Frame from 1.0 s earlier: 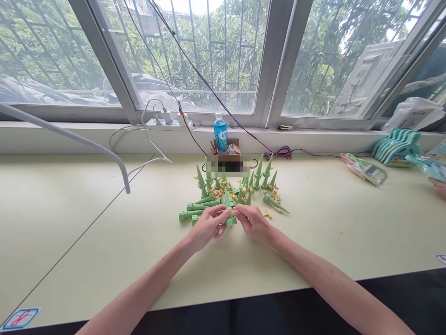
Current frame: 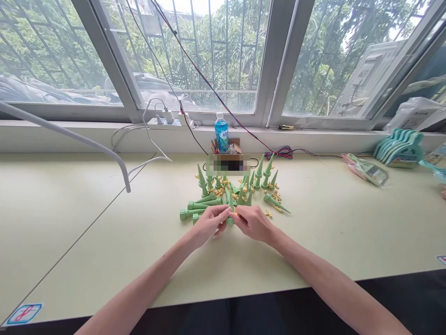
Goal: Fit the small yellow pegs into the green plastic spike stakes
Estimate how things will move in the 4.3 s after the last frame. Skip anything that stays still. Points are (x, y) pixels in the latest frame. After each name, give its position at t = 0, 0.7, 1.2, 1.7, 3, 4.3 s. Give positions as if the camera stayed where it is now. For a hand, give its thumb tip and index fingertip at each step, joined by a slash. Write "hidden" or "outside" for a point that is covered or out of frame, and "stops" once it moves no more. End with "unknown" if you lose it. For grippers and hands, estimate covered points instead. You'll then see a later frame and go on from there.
right hand: (233, 214)/(245, 223) (231, 215)/(240, 224) (229, 218)/(239, 223) (228, 219)/(237, 225) (227, 221)/(235, 226) (226, 223)/(238, 229)

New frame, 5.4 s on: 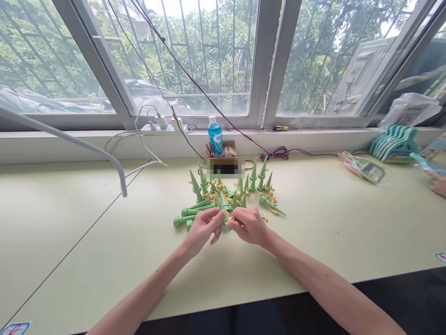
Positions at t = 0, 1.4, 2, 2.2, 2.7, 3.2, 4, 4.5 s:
small yellow peg: hidden hidden hidden hidden hidden hidden (215, 204) (228, 211)
left hand: (227, 212)/(224, 224) (232, 224)/(226, 225) (215, 202)/(213, 206) (215, 198)/(214, 204) (214, 199)/(215, 199) (215, 197)/(217, 198) (212, 208)/(215, 208) (223, 214)/(228, 213)
right hand: (229, 222)/(238, 228) (234, 208)/(241, 221) (230, 210)/(239, 224) (230, 211)/(239, 225) (230, 209)/(240, 222) (231, 208)/(240, 222) (232, 212)/(229, 207) (232, 214)/(227, 213)

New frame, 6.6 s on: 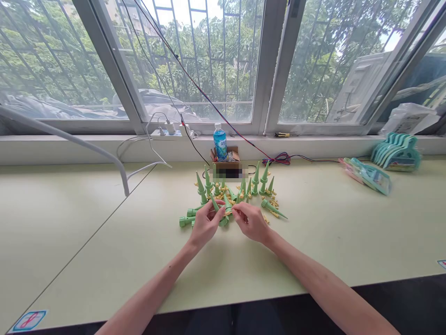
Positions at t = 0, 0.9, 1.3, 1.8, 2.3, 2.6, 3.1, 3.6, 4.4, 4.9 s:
right hand: (234, 212)/(232, 215) (235, 211)/(232, 213) (232, 215)/(228, 213) (230, 216)/(227, 216) (230, 217)/(228, 216) (230, 216)/(229, 217) (229, 217)/(230, 220) (229, 217)/(227, 219) (230, 215)/(239, 225) (229, 220)/(229, 219)

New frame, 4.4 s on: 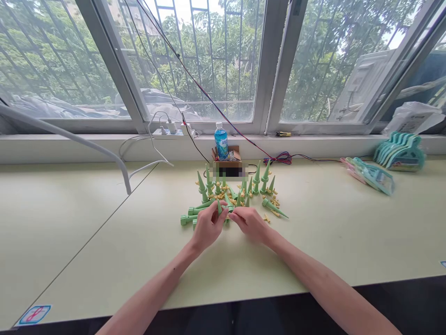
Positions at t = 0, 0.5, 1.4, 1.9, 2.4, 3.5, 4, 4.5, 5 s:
right hand: (231, 214)/(240, 224) (230, 219)/(230, 217) (229, 218)/(229, 218) (229, 218)/(231, 221) (230, 218)/(235, 225) (231, 218)/(236, 226) (230, 218)/(236, 226) (229, 224)/(233, 227) (230, 221)/(227, 222)

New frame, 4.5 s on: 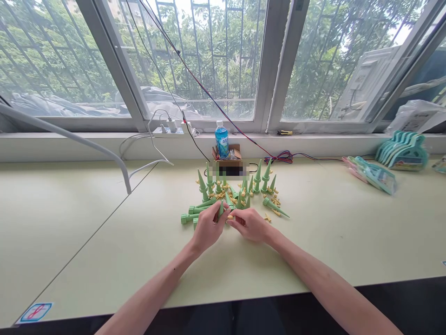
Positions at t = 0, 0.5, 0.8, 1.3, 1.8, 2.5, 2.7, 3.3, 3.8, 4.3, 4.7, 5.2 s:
left hand: (228, 210)/(226, 214) (227, 210)/(226, 214) (228, 210)/(227, 213) (227, 210)/(227, 214) (228, 210)/(226, 216) (227, 211)/(227, 215) (228, 211)/(225, 219) (229, 211)/(224, 221) (229, 212)/(223, 223) (229, 211)/(230, 215) (229, 210)/(227, 218) (228, 210)/(228, 213)

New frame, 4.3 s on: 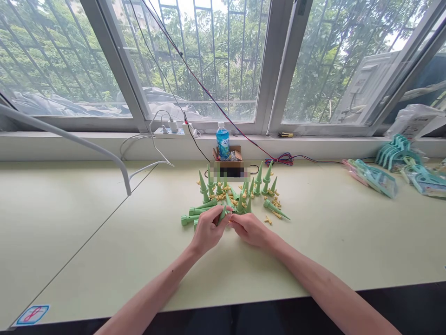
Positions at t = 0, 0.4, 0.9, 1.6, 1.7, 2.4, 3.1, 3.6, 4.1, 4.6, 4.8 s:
right hand: (231, 223)/(234, 230) (231, 221)/(237, 227) (231, 223)/(231, 225) (231, 223)/(232, 227) (231, 223)/(232, 227) (231, 223)/(233, 228) (231, 220)/(241, 227) (230, 223)/(229, 220) (231, 221)/(240, 227) (230, 224)/(231, 223) (231, 222)/(235, 226)

